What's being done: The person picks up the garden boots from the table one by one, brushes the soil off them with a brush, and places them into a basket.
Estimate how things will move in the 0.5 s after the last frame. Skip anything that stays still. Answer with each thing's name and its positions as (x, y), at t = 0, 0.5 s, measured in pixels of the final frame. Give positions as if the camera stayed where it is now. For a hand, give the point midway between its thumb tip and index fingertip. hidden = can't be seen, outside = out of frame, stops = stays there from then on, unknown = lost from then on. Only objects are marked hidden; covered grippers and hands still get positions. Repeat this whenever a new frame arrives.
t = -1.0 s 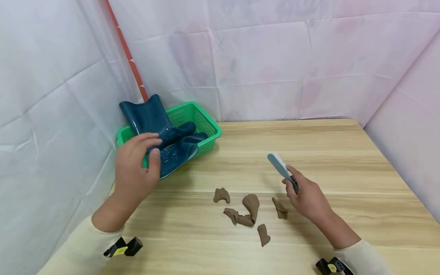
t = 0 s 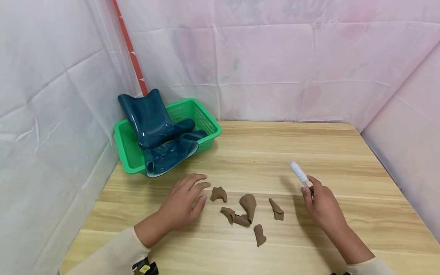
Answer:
blue brush with white bristles: (302, 178) (300, 189)
right hand: (312, 184) (313, 196)

